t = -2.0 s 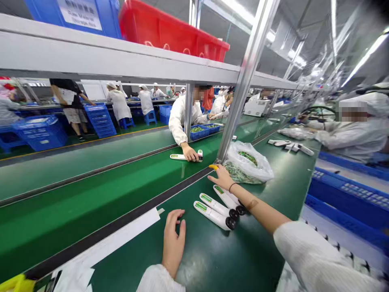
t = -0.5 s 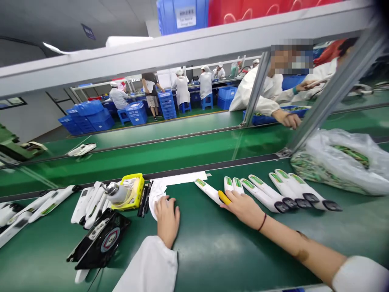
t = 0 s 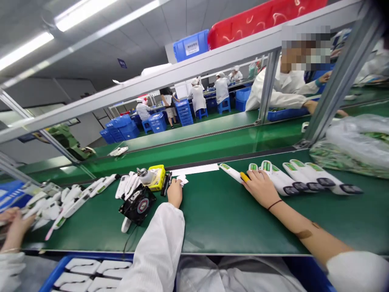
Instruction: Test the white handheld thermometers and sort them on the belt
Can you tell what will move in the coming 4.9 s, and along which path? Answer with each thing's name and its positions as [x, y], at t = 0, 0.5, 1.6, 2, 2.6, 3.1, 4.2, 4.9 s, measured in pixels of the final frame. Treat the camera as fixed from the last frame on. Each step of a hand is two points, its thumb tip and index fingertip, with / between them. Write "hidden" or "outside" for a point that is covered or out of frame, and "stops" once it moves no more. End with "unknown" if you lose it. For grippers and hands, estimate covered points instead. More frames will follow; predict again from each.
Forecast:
white handheld thermometer: [232, 172] [237, 173] [219, 182] [209, 181] [199, 178] [198, 175] [203, 186] [201, 185]
white handheld thermometer: [253, 170] [248, 176] stops
white handheld thermometer: [267, 170] [260, 177] stops
white handheld thermometer: hidden [280, 133] [280, 133] [280, 133] [280, 133] [261, 137] [225, 187] [230, 190]
crumpled white cloth: [181, 180] hidden [153, 170] stops
left hand: [183, 184]/[180, 181] [164, 168]/[161, 165] [220, 199]/[223, 185] [208, 186]/[210, 182] [201, 179]/[202, 179] [201, 178]/[203, 180] [207, 185]/[198, 174] [202, 182]/[198, 176]
right hand: [243, 180]/[244, 177] [248, 177]/[246, 175] [234, 195]/[224, 193] [244, 188]/[253, 191] [255, 148]/[260, 149] [252, 141]/[260, 140] [218, 177]/[220, 181] [222, 176]/[221, 182]

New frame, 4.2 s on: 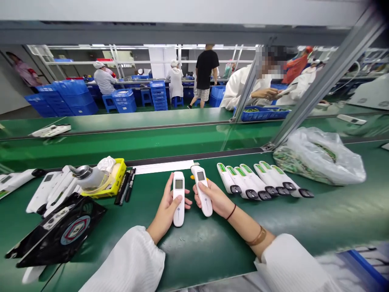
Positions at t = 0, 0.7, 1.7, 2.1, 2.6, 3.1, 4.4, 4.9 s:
white handheld thermometer: [179, 198] [170, 205] [178, 204] [181, 204] [182, 204] [179, 204] [173, 203] [176, 203]
white handheld thermometer: [202, 190] [206, 192] [196, 196] [198, 194] [198, 193] [199, 194] [185, 196] [188, 196]
left hand: [183, 192]/[172, 174] [177, 186]/[171, 176] [184, 198]/[170, 176] [185, 199]/[172, 176] [185, 200]/[172, 176] [182, 195]/[173, 176] [182, 197]/[162, 176] [185, 198]/[164, 176]
right hand: [199, 182]/[198, 185] [202, 179]/[199, 186] [195, 197]/[191, 203] [194, 195]/[190, 190] [193, 195]/[196, 200] [196, 190]/[192, 192] [182, 209]/[178, 213] [176, 219]/[185, 225]

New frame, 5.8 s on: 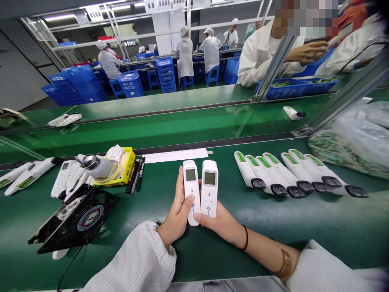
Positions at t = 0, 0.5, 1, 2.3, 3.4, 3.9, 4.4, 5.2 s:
white handheld thermometer: [192, 191] [187, 189] [185, 188] [224, 115] stops
white handheld thermometer: [247, 170] [247, 170] [247, 170] [247, 170] hidden [187, 188] [186, 192] [194, 193]
white handheld thermometer: [209, 191] [204, 190] [204, 189] [232, 111] stops
white handheld thermometer: [292, 113] [292, 113] [292, 113] [257, 112] [273, 159] [244, 186] [235, 188] [218, 193]
right hand: [194, 215]/[188, 205] [198, 201]/[199, 208] [202, 197]/[198, 199] [238, 117]/[243, 114] [268, 140]/[261, 149] [230, 178]/[228, 181] [228, 175]/[223, 182] [216, 196]/[209, 195]

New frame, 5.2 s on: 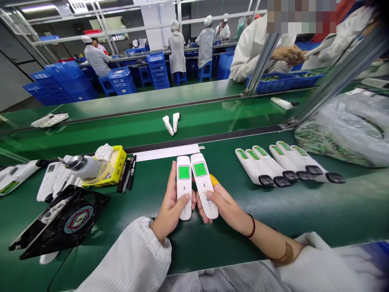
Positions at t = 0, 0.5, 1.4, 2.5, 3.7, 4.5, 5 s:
white handheld thermometer: [204, 186] [207, 184] [207, 182] [193, 186] [197, 185] [201, 183] [201, 183]
right hand: [205, 189]/[199, 188] [203, 188]/[198, 183] [206, 181]/[200, 184] [190, 205]/[189, 207] [182, 212]/[184, 213] [187, 208]/[184, 204] [188, 204]/[186, 206]

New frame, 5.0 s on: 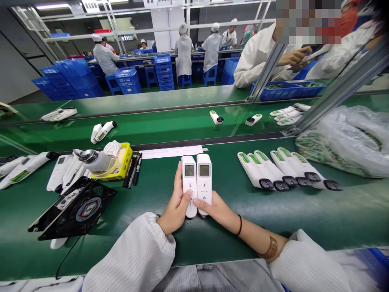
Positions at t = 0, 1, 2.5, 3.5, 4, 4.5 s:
white handheld thermometer: [190, 186] [181, 145] [135, 130] stops
white handheld thermometer: [204, 182] [212, 114] [170, 119] stops
bunch of three white thermometers: [286, 115] [286, 115] [252, 113] [248, 93] [242, 57] [193, 116]
left hand: [190, 187]/[180, 163] [184, 132]/[174, 119] unknown
right hand: [192, 200]/[189, 203] [211, 122]/[215, 123] [255, 110]/[258, 107] unknown

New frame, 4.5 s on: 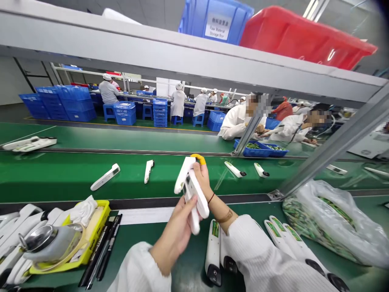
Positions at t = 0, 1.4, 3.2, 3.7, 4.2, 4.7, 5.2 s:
bunch of three white thermometers: [192, 191] [171, 173] hidden [129, 203] stops
white handheld thermometer: hidden hidden hidden [161, 283] [156, 290] outside outside
white handheld thermometer: hidden hidden hidden [211, 279] [212, 287] outside outside
left hand: [196, 193]/[195, 193] [164, 173]/[161, 166] unknown

